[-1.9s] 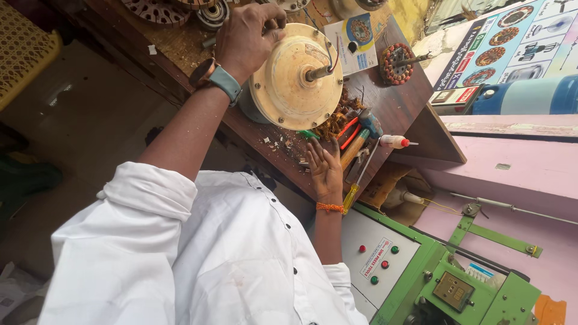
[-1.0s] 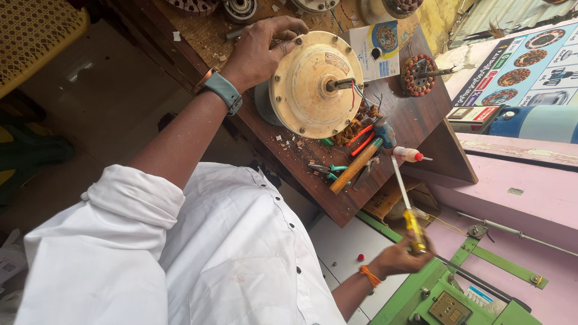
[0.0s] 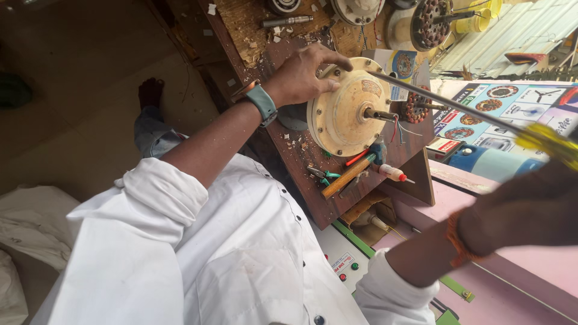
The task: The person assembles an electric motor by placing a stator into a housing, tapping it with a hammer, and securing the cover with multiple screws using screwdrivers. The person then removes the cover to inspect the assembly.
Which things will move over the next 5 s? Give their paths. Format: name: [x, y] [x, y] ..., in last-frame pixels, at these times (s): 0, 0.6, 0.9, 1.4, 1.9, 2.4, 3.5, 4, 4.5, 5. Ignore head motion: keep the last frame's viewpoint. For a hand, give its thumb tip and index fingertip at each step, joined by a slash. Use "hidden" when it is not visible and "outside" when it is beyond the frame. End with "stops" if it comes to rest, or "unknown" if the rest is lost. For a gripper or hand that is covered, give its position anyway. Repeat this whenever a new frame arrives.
yellow-handled long screwdriver: [492, 120] [465, 107] [457, 109] [454, 101] [454, 73] [453, 70] [495, 138] [461, 150] [468, 143] [483, 138]
cream round fan motor housing: [350, 107] [351, 105] [350, 104] [349, 104] [350, 103] [354, 103] [345, 108] [324, 107] stops
left hand: [337, 86]/[348, 68] [341, 80]/[350, 61] [341, 75]/[349, 62] [336, 72]/[342, 62] [337, 70]/[343, 58] [355, 108]/[323, 62] [392, 69]/[380, 56] [363, 98]/[372, 94] stops
right hand: outside [544, 158]/[573, 148] [537, 158]/[566, 147] [536, 143]/[550, 129] [526, 90]/[532, 61] [521, 80]/[525, 48] [546, 148]/outside [487, 163]/[539, 195] [490, 154]/[515, 158] [508, 130]/[537, 141]

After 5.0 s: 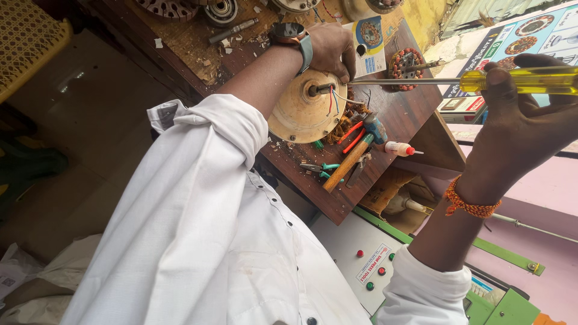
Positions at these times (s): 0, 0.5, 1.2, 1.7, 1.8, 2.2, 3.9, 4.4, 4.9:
yellow-handled long screwdriver: [461, 81] [448, 74] [399, 99] hidden hidden hidden [453, 85] [491, 146] [435, 147]
cream round fan motor housing: [307, 99] [304, 102] [301, 100] [306, 101] [306, 101] [305, 105] [307, 91] [306, 84] [307, 80]
left hand: [344, 79]/[354, 72] [341, 80]/[352, 76] [363, 47]/[342, 45] [349, 76]/[345, 73] [349, 78]/[345, 75] [344, 88]/[348, 85] [336, 104]/[336, 86] [333, 96]/[338, 75] [325, 104]/[311, 81]
right hand: [493, 63]/[537, 64] [473, 80]/[553, 57] [420, 103]/[462, 77] unknown

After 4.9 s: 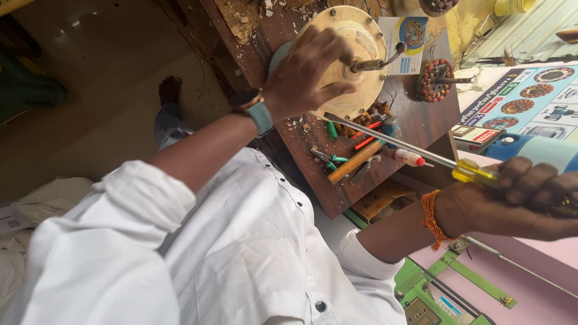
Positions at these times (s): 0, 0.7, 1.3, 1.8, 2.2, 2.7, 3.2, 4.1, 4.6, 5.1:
yellow-handled long screwdriver: [447, 162] [447, 152] [434, 152] [416, 175] [428, 161] [431, 163] [435, 164] [432, 239] [438, 243] [442, 187]
cream round fan motor housing: [341, 63] [345, 63] [344, 77] [341, 85] [348, 78] [349, 79] [344, 70] [346, 77] [347, 80] [344, 75]
left hand: [352, 93]/[345, 65] [326, 118]/[331, 104] [344, 94]/[386, 48] [380, 105]/[400, 49] [384, 92]/[385, 31] [387, 94]/[391, 41] [380, 79]/[374, 18] unknown
right hand: outside/[554, 203] outside/[559, 179] outside/[544, 188] [565, 227]/[537, 216] [574, 229]/[531, 214] unknown

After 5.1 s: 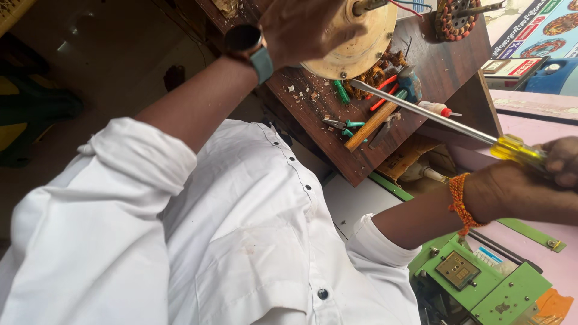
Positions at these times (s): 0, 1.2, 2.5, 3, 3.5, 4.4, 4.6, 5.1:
yellow-handled long screwdriver: [474, 134] [467, 134] hidden [440, 102] [409, 150] [396, 122] stops
cream round fan motor housing: [348, 29] [349, 19] [356, 40] [351, 36] [351, 33] [351, 25] [349, 25] [354, 12]
left hand: [352, 47]/[349, 19] [350, 76]/[346, 82] [393, 58]/outside [392, 57]/outside unknown

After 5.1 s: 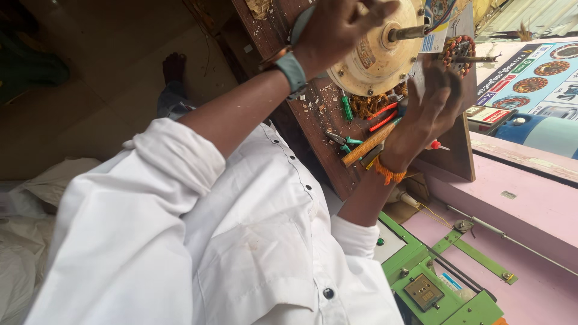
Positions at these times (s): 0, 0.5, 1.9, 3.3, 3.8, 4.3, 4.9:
cream round fan motor housing: [375, 41] [398, 33] hidden [383, 35] stops
left hand: [385, 13]/[379, 6] [345, 23]/outside [361, 7]/[321, 10] outside/[274, 43] outside outside [303, 35]/[290, 57]
right hand: [445, 89]/[448, 75] outside/[547, 11] outside [441, 146]/[427, 141] [417, 199]/[399, 189] [446, 246]/[417, 215] [398, 119]/[383, 114]

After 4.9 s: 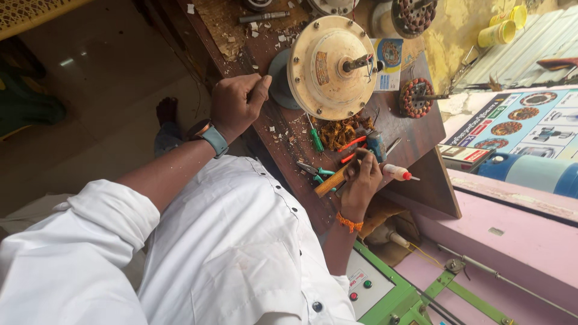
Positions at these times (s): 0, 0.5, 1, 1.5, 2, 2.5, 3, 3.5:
cream round fan motor housing: [332, 68] [318, 66] [308, 61] stops
small beige cardboard box: hidden hidden hidden [292, 143] [291, 137] [307, 137] [300, 145] [317, 133]
left hand: [269, 75]/[260, 95] [243, 117]/[232, 128] [335, 99]/[323, 101] [293, 139]/[285, 132] [285, 131]/[287, 129] [307, 136]/[303, 132] [299, 147]/[293, 126] [311, 132]/[304, 127]
right hand: [371, 153]/[357, 149] [332, 97]/[326, 90] [394, 156]/[390, 149] [353, 92]/[352, 88] [354, 82]/[361, 73] [353, 101]/[353, 97] [348, 87]/[354, 75] [330, 123]/[330, 110]

